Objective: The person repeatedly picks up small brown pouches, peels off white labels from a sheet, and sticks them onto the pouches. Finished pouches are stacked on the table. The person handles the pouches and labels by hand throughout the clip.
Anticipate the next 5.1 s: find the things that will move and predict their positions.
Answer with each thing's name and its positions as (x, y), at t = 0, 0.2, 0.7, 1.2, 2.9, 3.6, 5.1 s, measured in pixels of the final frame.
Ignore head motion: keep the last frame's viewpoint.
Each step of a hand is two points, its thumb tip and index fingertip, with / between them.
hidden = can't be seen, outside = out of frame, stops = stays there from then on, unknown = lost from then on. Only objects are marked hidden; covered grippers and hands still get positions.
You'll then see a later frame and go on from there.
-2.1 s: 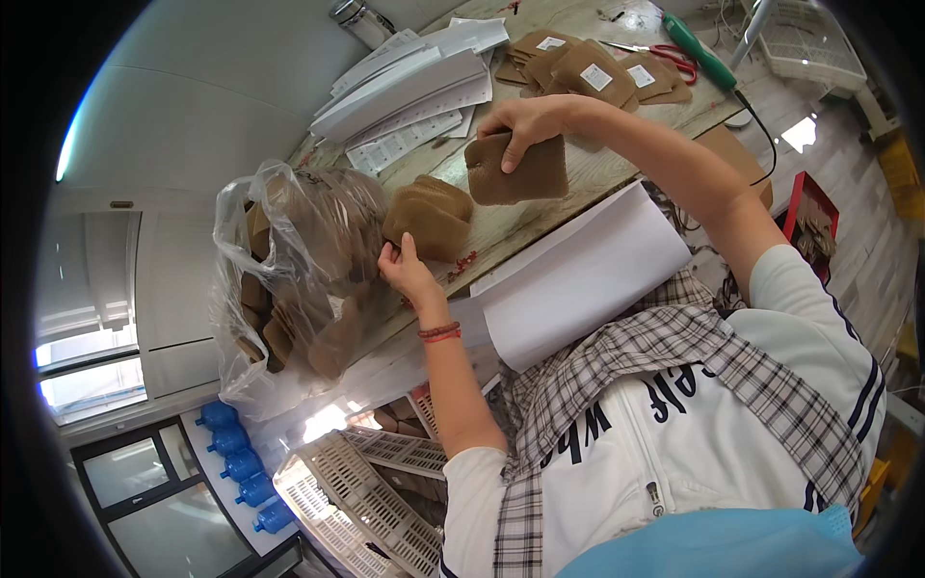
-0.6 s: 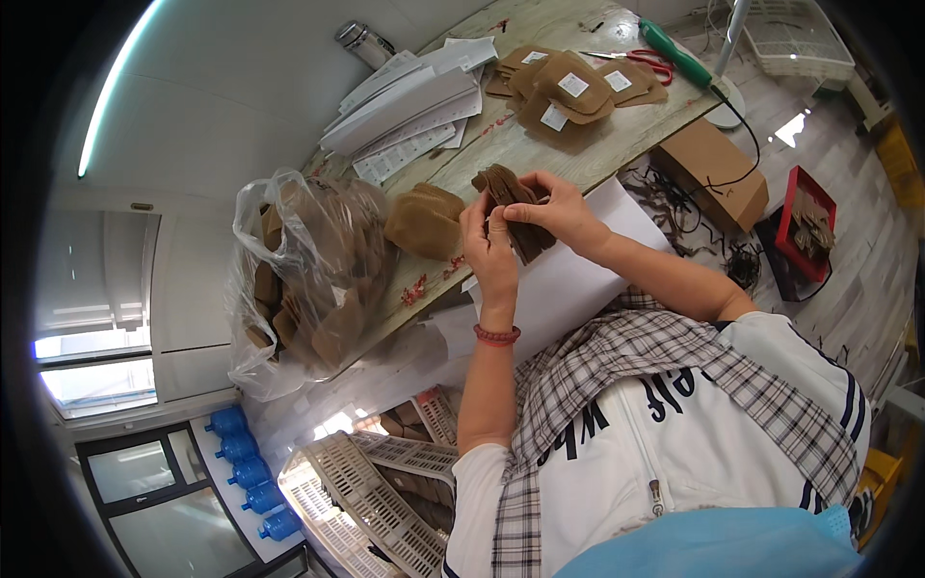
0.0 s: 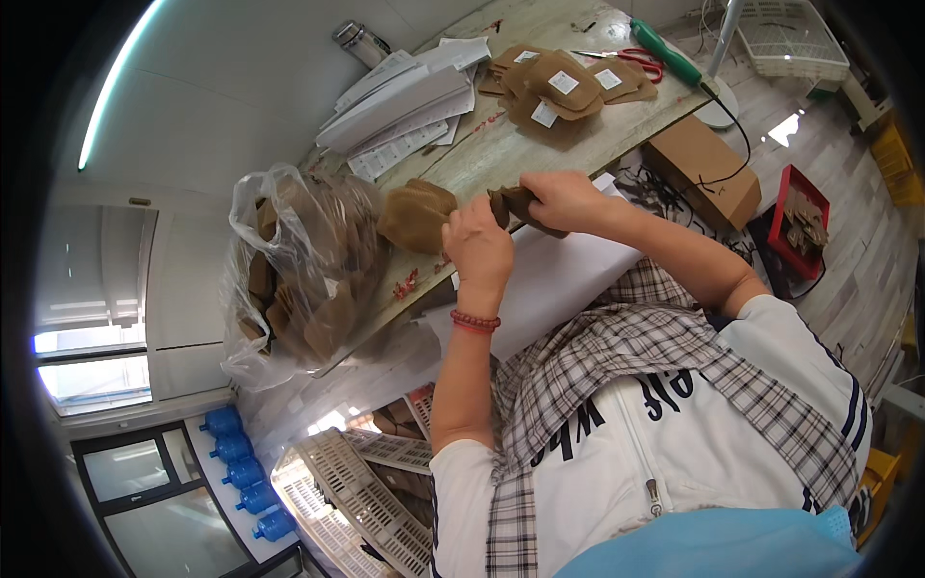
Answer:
stack of brown fabric pouches: (515, 208) (515, 218) (561, 296) (545, 277) (523, 293) (533, 284) (524, 299)
left hand: (487, 221)/(486, 206) (482, 209)/(482, 203) (536, 304)/(519, 292) (515, 264)/(516, 236) (520, 237)/(506, 252) (521, 227)/(514, 239) (527, 247)/(515, 254)
right hand: (534, 200)/(532, 195) (521, 187)/(519, 179) (576, 281)/(578, 255) (550, 224)/(552, 211) (532, 218)/(531, 204) (542, 227)/(546, 221) (539, 246)/(546, 240)

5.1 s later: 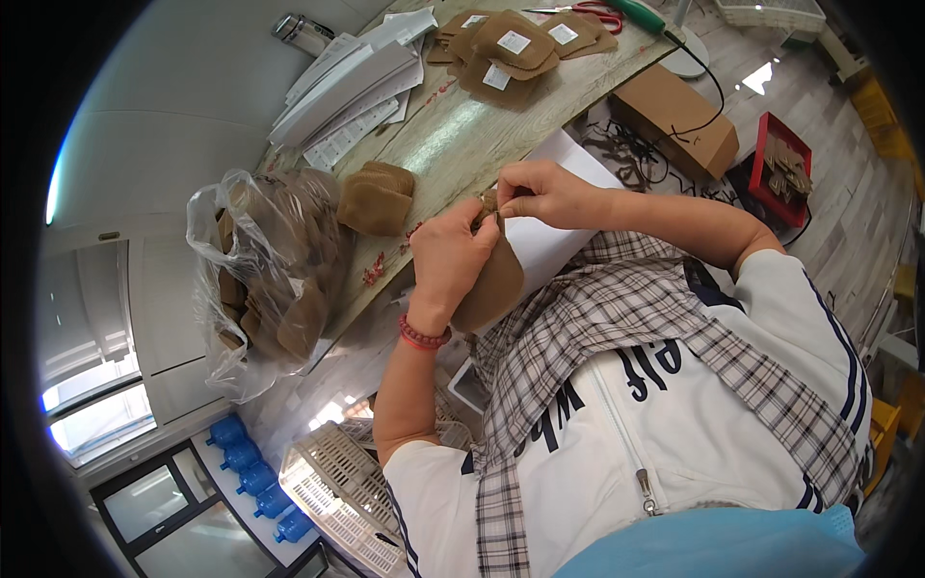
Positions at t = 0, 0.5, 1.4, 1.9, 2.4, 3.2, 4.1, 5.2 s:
stack of brown fabric pouches: (493, 272) (509, 269) (506, 276) (513, 275) (523, 284) (523, 306) (512, 275) (487, 236)
left hand: (489, 216)/(478, 225) (487, 219)/(485, 231) (500, 220)/(493, 226) (502, 223)/(508, 235) (508, 231)/(516, 242) (512, 255)/(512, 270) (485, 233)/(493, 246) (457, 210)/(461, 210)
right hand: (502, 214)/(509, 207) (507, 211)/(511, 208) (514, 226)/(521, 219) (520, 234)/(525, 227) (533, 242)/(537, 235) (533, 252)/(537, 252) (516, 220)/(493, 198) (497, 204)/(497, 177)

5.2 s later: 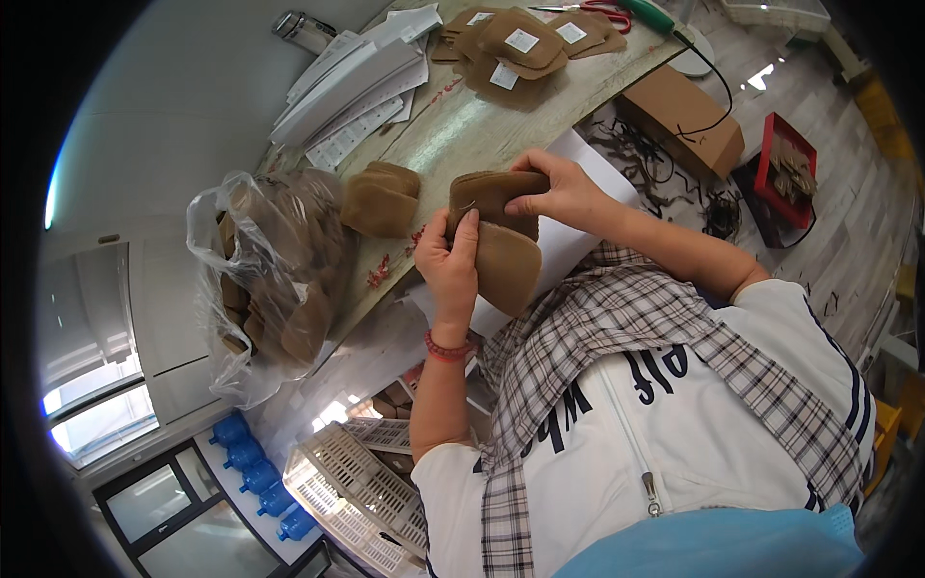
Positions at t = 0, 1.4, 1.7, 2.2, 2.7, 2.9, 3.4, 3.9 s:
stack of brown fabric pouches: (499, 238) (456, 243) (455, 244) (429, 281) (406, 210) (399, 213) (375, 253) (386, 265)
smaller stack of brown fabric pouches: hidden (475, 200) (470, 204) (486, 223) (481, 220) (488, 220) (506, 181) (486, 165)
left hand: (468, 212)/(472, 212) (394, 204)/(450, 175) (398, 210)/(451, 179) (458, 218)/(474, 201) (369, 182)/(381, 182) (367, 189)/(377, 183) (342, 228)/(356, 222) (350, 244)/(364, 220)
right hand: (509, 205)/(508, 177) (460, 178)/(454, 167) (455, 176)/(450, 167) (474, 186)/(427, 196) (531, 219)/(516, 215) (545, 231)/(531, 221) (512, 169)/(493, 160) (469, 140)/(445, 125)

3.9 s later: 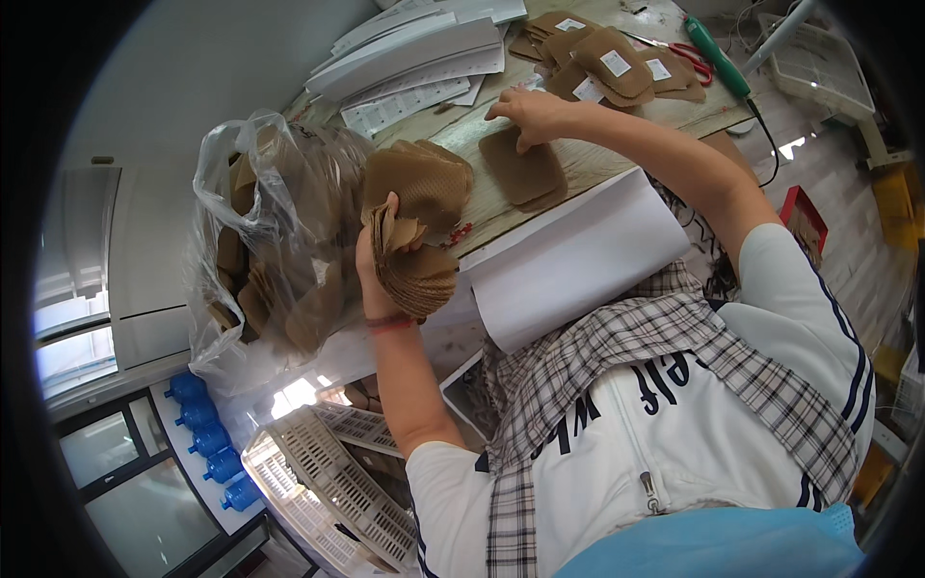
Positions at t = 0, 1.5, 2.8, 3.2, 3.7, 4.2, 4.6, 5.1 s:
stack of brown fabric pouches: (412, 249) (524, 224) (558, 211) (528, 170) (518, 155) stops
smaller stack of brown fabric pouches: (523, 169) (517, 193) stops
white label sheet: (578, 260) (578, 260) (578, 260) (578, 260) (572, 266) (573, 276) stops
left hand: (379, 218)/(399, 196) (501, 194)/(500, 181) (496, 239)/(485, 196) (511, 181)/(483, 165) (486, 271)/(479, 261) (481, 266)/(469, 257) (483, 268)/(476, 253) (479, 263)/(479, 259)
right hand: (513, 140)/(492, 119) (527, 188)/(523, 159) (556, 184)/(545, 167) (514, 145)/(514, 105) (523, 140)/(525, 108) (537, 256)/(538, 243) (512, 261)/(504, 245) (509, 265)/(506, 256)

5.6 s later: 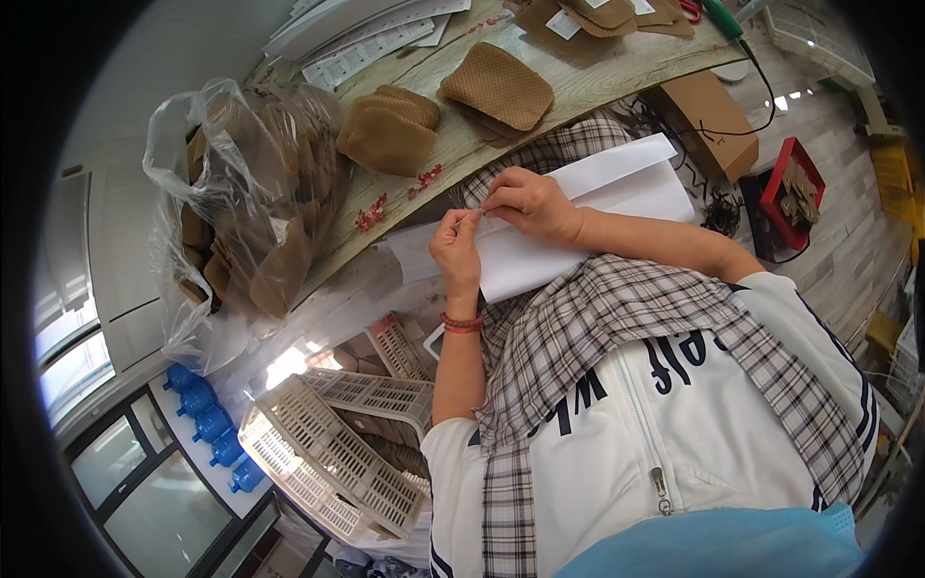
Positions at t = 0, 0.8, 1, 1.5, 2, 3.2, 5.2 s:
white label sheet: (571, 224) (584, 213) (571, 219) (586, 204) stops
small white label: (478, 214) (487, 226) (506, 189) (507, 96) (509, 101) (514, 105) (504, 103)
left hand: (473, 211)/(477, 217) (477, 221)/(475, 223) (462, 215)/(463, 211) (505, 157)/(501, 123) (511, 162)/(506, 128) (521, 166)/(508, 122) (522, 170)/(511, 127)
right hand: (494, 214)/(491, 207) (508, 249)/(512, 249) (523, 176)/(528, 171) (509, 82)/(512, 81) (510, 86)/(514, 84) (513, 91)/(517, 87) (535, 65)/(531, 46)

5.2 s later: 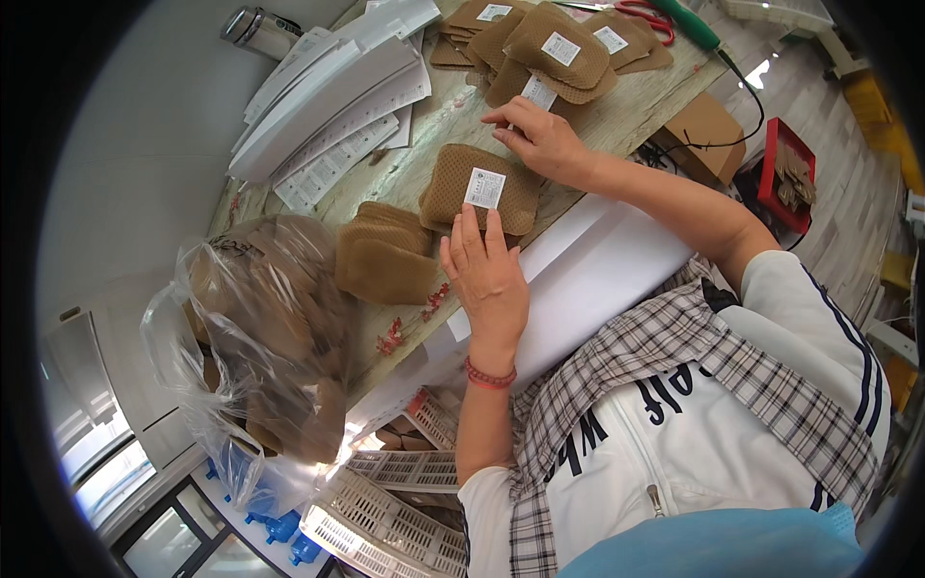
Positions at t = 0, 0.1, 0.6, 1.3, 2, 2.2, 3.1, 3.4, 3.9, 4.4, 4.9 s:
small white label: (484, 188) (484, 188) (484, 188) (484, 188) (460, 201) (463, 202) (484, 299) (475, 262) (476, 257) stops
single brown fabric pouch: (481, 188) (481, 188) (481, 188) (464, 186) (462, 194) (466, 193) (438, 234) (458, 233) stops
left hand: (509, 250)/(488, 215) (489, 256)/(472, 233) (451, 231)/(440, 215) (439, 205)/(428, 200) (424, 183)/(425, 189) (426, 184)/(427, 183) (390, 222)/(403, 205) (402, 223)/(424, 201) stops
right hand: (494, 140)/(485, 120) (496, 146)/(496, 139) (497, 174)/(502, 165) (478, 170)/(475, 154) (464, 178)/(464, 172) (467, 180)/(468, 173) (494, 235)/(499, 234) (475, 210)/(476, 206) (476, 204)/(477, 198) stops

